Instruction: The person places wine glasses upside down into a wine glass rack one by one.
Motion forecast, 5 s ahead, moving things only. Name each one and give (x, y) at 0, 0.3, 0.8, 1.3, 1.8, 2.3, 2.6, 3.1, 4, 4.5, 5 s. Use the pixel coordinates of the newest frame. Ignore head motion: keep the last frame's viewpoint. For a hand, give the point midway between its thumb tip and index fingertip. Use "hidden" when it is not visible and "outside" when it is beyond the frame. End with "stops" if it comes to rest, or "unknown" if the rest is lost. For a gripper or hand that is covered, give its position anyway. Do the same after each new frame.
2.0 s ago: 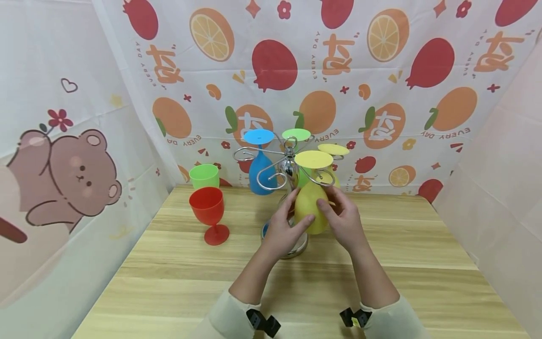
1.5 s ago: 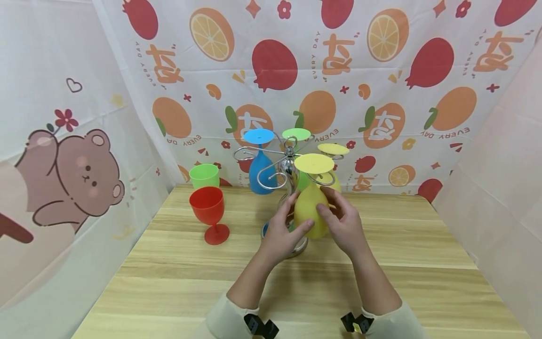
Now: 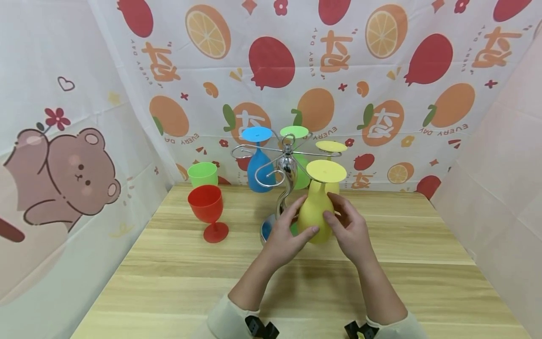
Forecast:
left hand: (299, 211) (299, 211) (297, 211) (295, 212) (294, 211) (291, 211) (283, 203) (269, 190) (273, 155) stops
right hand: (312, 204) (312, 204) (311, 205) (310, 205) (309, 206) (309, 203) (312, 196) (311, 184) (313, 179) (314, 179) (319, 177)

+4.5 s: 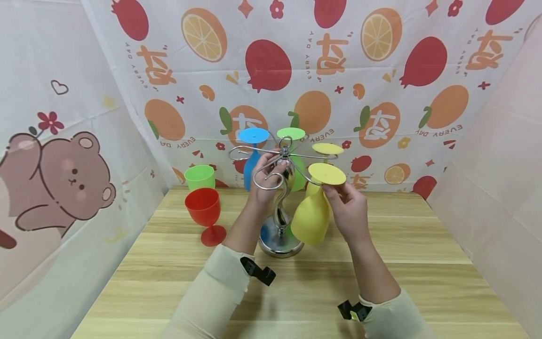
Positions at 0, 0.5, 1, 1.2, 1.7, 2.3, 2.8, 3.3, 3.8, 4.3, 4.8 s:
yellow plastic wine glass: (314, 209) (317, 205) (322, 201) (322, 198) (320, 195) (323, 202) (324, 203) (320, 198) (320, 200) (323, 203) (324, 204)
left hand: (270, 157) (269, 158) (269, 158) (269, 159) (268, 158) (270, 162) (269, 163) (258, 168) (247, 198) (212, 204) (202, 199)
right hand: (312, 181) (316, 179) (321, 175) (322, 172) (321, 170) (320, 176) (318, 175) (312, 174) (313, 174) (315, 177) (314, 179)

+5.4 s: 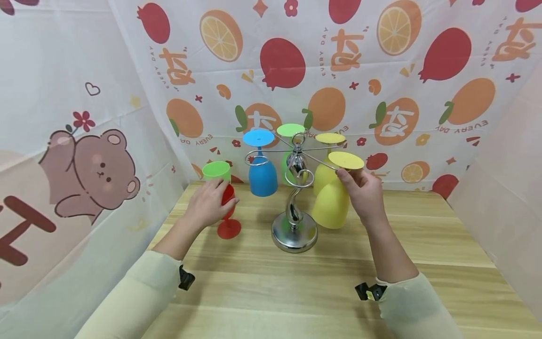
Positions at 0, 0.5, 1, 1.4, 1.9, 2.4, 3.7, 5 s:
red plastic wine glass: (226, 204) (228, 205) (228, 205) (228, 206) (228, 208) (233, 214) (266, 230) (276, 227)
left hand: (218, 192) (218, 191) (219, 190) (219, 190) (218, 191) (212, 190) (229, 204) (249, 207)
right hand: (325, 170) (326, 171) (325, 172) (325, 172) (328, 175) (327, 175) (337, 187) (278, 233)

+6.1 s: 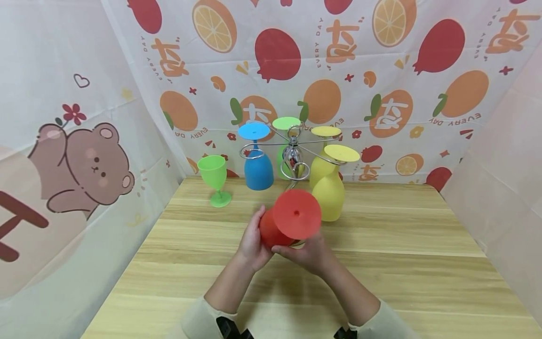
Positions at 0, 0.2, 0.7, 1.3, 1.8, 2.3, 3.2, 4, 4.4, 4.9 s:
red plastic wine glass: (284, 224) (285, 221) (291, 221) (294, 219) (299, 216) (307, 209) (310, 202) stops
left hand: (259, 206) (259, 207) (262, 207) (276, 216) (281, 217) (289, 208) (291, 197) (289, 194) (286, 192) (284, 193)
right hand: (264, 229) (267, 226) (272, 223) (276, 222) (280, 220) (295, 213) (301, 206) stops

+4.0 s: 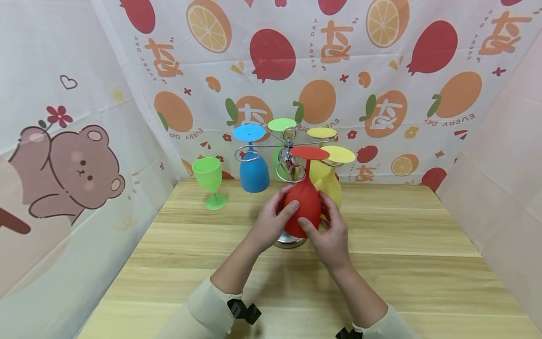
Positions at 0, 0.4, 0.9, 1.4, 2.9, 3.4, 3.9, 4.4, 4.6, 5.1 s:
red plastic wine glass: (303, 201) (302, 200) (302, 201) (300, 201) (287, 207) (286, 209) (287, 210) stops
left hand: (284, 195) (281, 193) (279, 194) (278, 194) (266, 200) (265, 204) (266, 206) (269, 206) stops
right hand: (295, 205) (293, 205) (293, 206) (290, 207) (278, 214) (277, 218) unknown

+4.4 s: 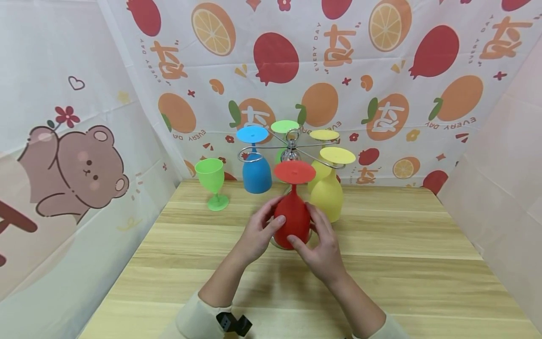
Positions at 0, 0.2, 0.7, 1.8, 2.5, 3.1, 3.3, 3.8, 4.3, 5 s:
chrome wine glass rack: (291, 155) (291, 155) (291, 155) (291, 155) (291, 155) (291, 155) (291, 155) (291, 155) (290, 161) (289, 168)

